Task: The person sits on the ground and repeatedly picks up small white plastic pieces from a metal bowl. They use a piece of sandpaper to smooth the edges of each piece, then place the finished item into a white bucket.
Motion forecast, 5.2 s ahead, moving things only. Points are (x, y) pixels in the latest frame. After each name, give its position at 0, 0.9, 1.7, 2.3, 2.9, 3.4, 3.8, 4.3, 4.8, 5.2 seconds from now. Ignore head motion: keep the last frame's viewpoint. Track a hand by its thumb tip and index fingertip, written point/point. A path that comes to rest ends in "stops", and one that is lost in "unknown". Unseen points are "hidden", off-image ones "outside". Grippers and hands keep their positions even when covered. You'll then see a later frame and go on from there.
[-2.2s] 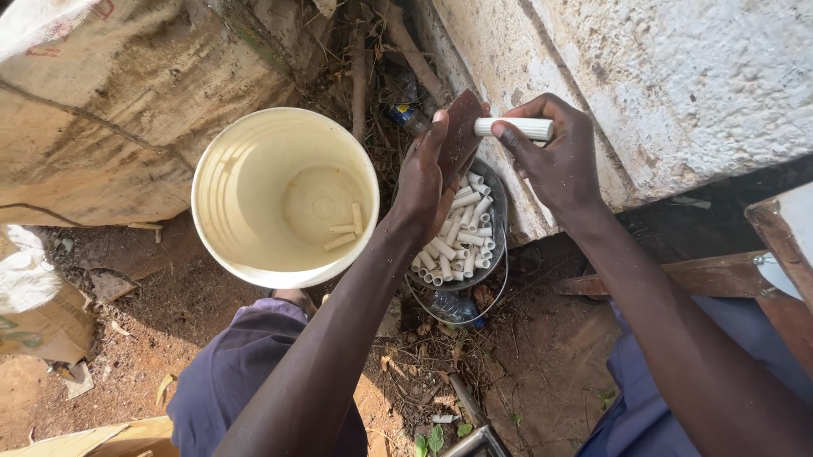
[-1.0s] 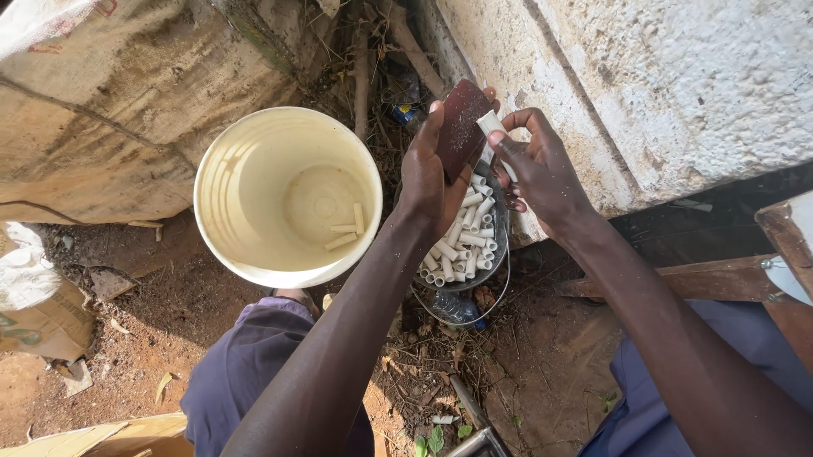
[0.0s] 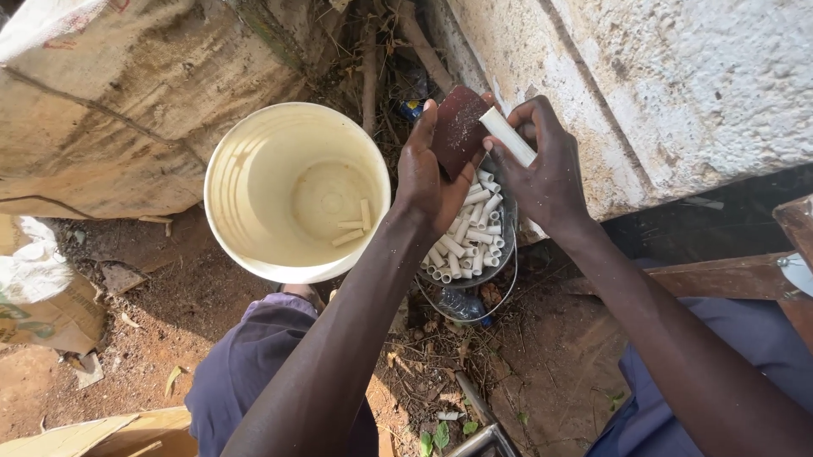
dark red sandpaper piece: (459, 129) (453, 132) (463, 126) (457, 125) (465, 118) (465, 129) (466, 125) (477, 130) (462, 126) (441, 120)
short white plastic tube: (508, 137) (497, 145) (510, 137) (511, 137) (490, 154) (523, 132) (521, 139) (512, 136) (537, 124) (519, 124)
left hand: (428, 103)/(463, 97) (421, 107)/(457, 100) (437, 103)/(467, 97) (425, 102)/(456, 100) (441, 111)/(463, 113) (436, 113)/(465, 111) (438, 108)/(463, 103) (466, 114)/(479, 118) (436, 88)/(449, 101) (424, 110)/(443, 104)
right hand: (485, 140)/(509, 130) (483, 145)/(493, 136) (493, 133)/(501, 135) (487, 140)/(503, 131) (484, 156)/(483, 143) (495, 135)/(496, 129) (525, 126)/(502, 147) (503, 142)/(507, 135) (526, 117)/(526, 119) (511, 131)/(509, 117)

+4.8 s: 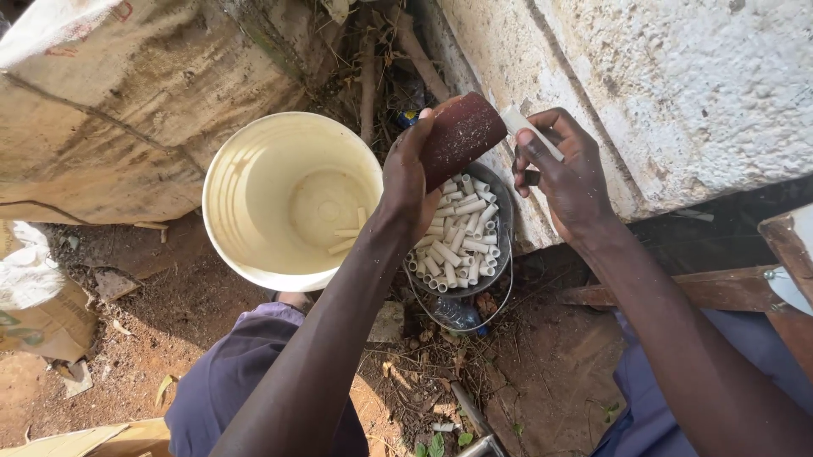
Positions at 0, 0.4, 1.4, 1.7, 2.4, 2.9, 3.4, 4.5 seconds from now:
dark red sandpaper piece: (460, 137) (439, 131) (467, 141) (480, 135) (501, 144) hidden hidden (445, 215)
short white plastic tube: (532, 136) (515, 136) (525, 139) (519, 143) (525, 155) hidden hidden (476, 210)
left hand: (434, 100)/(447, 113) (423, 121)/(441, 115) (453, 109)/(466, 117) (458, 132)/(470, 131) (484, 160)/(488, 144) (459, 240)/(434, 224) (442, 234)/(441, 229) (423, 204)/(439, 202)
right hand: (522, 129)/(522, 131) (508, 143)/(505, 129) (506, 153)/(512, 128) (505, 150)/(508, 135) (506, 158)/(513, 154) (456, 242)/(458, 238) (450, 239)/(457, 235) (474, 213)/(472, 212)

